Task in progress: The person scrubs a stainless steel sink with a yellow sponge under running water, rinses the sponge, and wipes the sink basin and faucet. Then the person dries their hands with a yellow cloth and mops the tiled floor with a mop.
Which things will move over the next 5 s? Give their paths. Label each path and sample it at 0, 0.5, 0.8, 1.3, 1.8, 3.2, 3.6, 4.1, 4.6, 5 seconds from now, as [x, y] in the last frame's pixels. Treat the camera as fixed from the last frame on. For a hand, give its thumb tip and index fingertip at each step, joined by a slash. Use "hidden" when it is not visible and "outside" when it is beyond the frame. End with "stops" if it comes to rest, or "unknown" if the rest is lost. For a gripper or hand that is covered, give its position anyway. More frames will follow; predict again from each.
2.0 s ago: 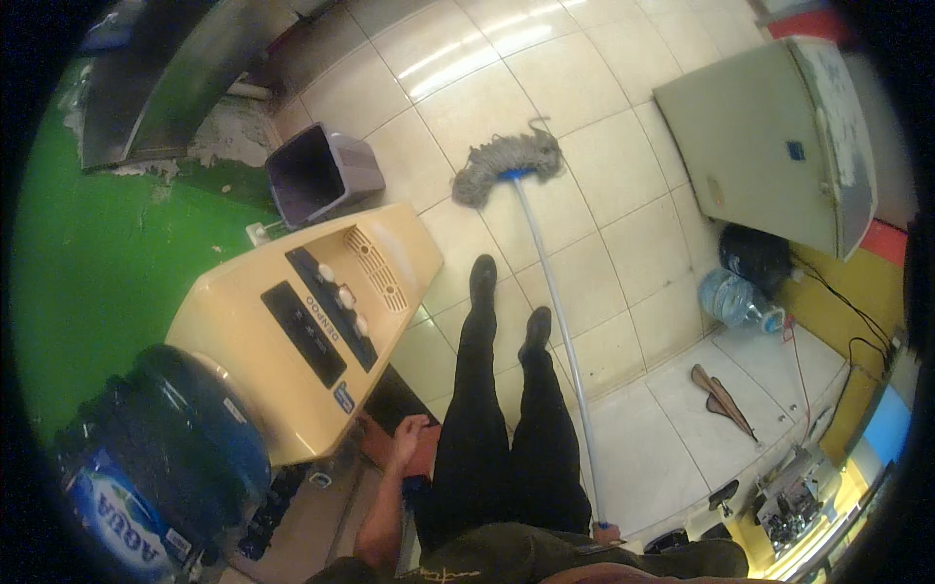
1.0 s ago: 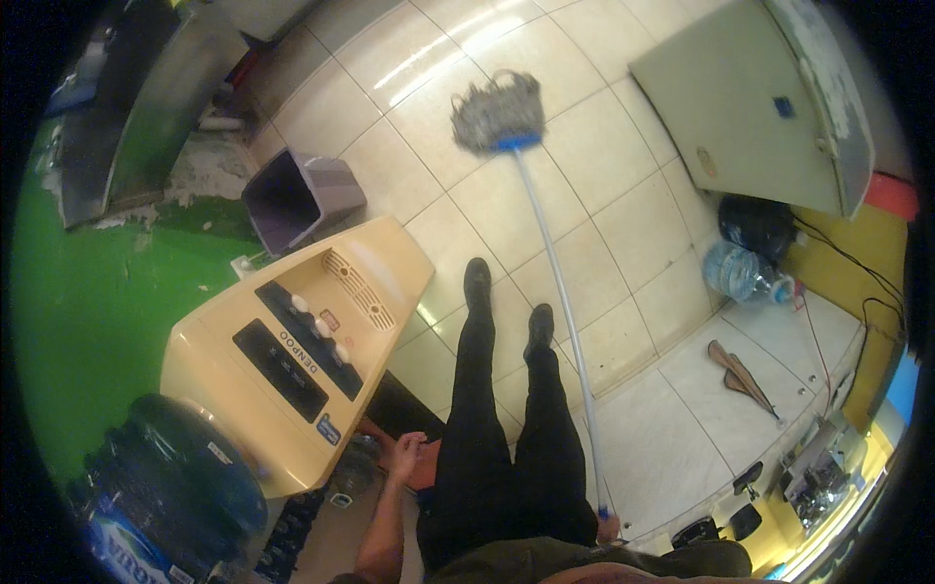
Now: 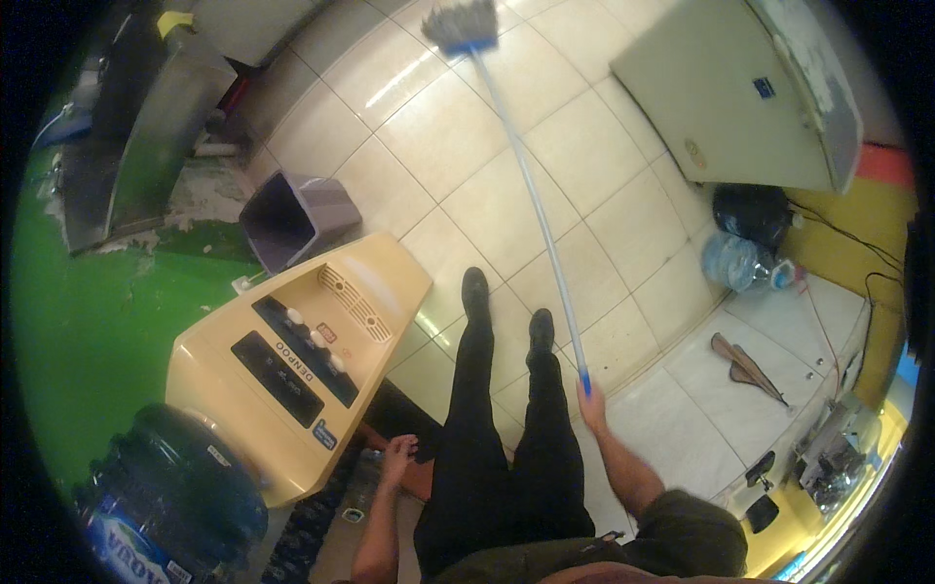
gray string mop with blue handle: [527, 175] [550, 249] [464, 96] [537, 259] [501, 244] [372, 179] [406, 191] [539, 296] [371, 175] [454, 242]
left hand: [407, 437]/[413, 436] [424, 434]/[431, 432] [404, 433]/[409, 430] [423, 432]/[429, 429] [428, 427]/[433, 425] [434, 428]/[437, 423] [444, 299]/[455, 300] [317, 218]/[307, 221] [303, 213]/[301, 221] [304, 217]/[296, 226]
right hand: [580, 386]/[582, 384] [620, 467]/[627, 466] [530, 242]/[540, 241] [628, 470]/[636, 466] [611, 429]/[616, 427] [474, 279]/[490, 277] [530, 324]/[542, 322] [690, 471]/[694, 473] [471, 275]/[487, 275] [598, 395]/[609, 395]

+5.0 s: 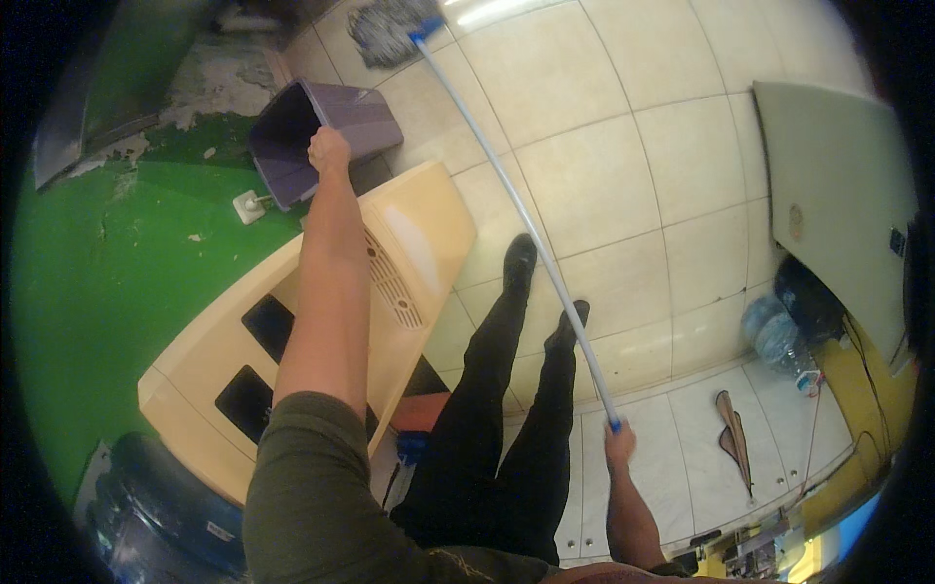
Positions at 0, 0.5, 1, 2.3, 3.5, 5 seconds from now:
gray string mop with blue handle: [516, 200] [503, 151] [502, 161] [599, 283] [630, 237] [627, 301]
left hand: [341, 129]/[328, 138] [476, 165]/[470, 161] [488, 351]/[493, 342] [428, 402]/[430, 398] [417, 391]/[421, 386] [434, 394]/[440, 391]
right hand: [607, 424]/[617, 427] [626, 354]/[632, 357] [606, 360]/[616, 363] [599, 515]/[605, 520] [602, 473]/[600, 484] [597, 547]/[600, 553]

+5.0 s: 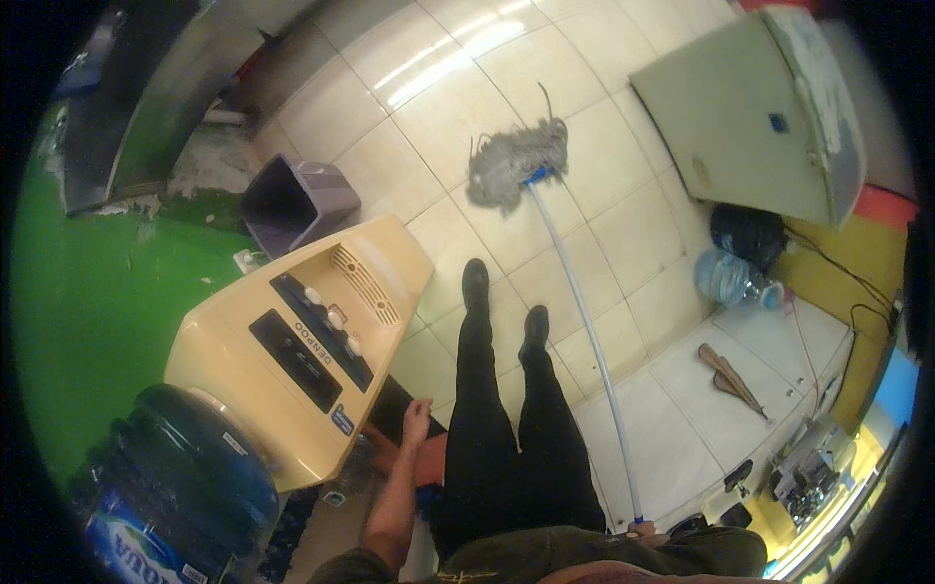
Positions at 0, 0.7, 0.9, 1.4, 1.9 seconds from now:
gray string mop with blue handle: [577, 292] [460, 84] [521, 203] [543, 302] [389, 179]
left hand: [425, 402]/[431, 402] [414, 382]/[419, 378] [467, 368]/[470, 363] [465, 374]/[469, 368] [465, 353]/[465, 344]
right hand: [632, 523]/[638, 528] [503, 225]/[513, 231] [598, 386]/[606, 387] [660, 478]/[672, 472] [497, 288]/[509, 278]

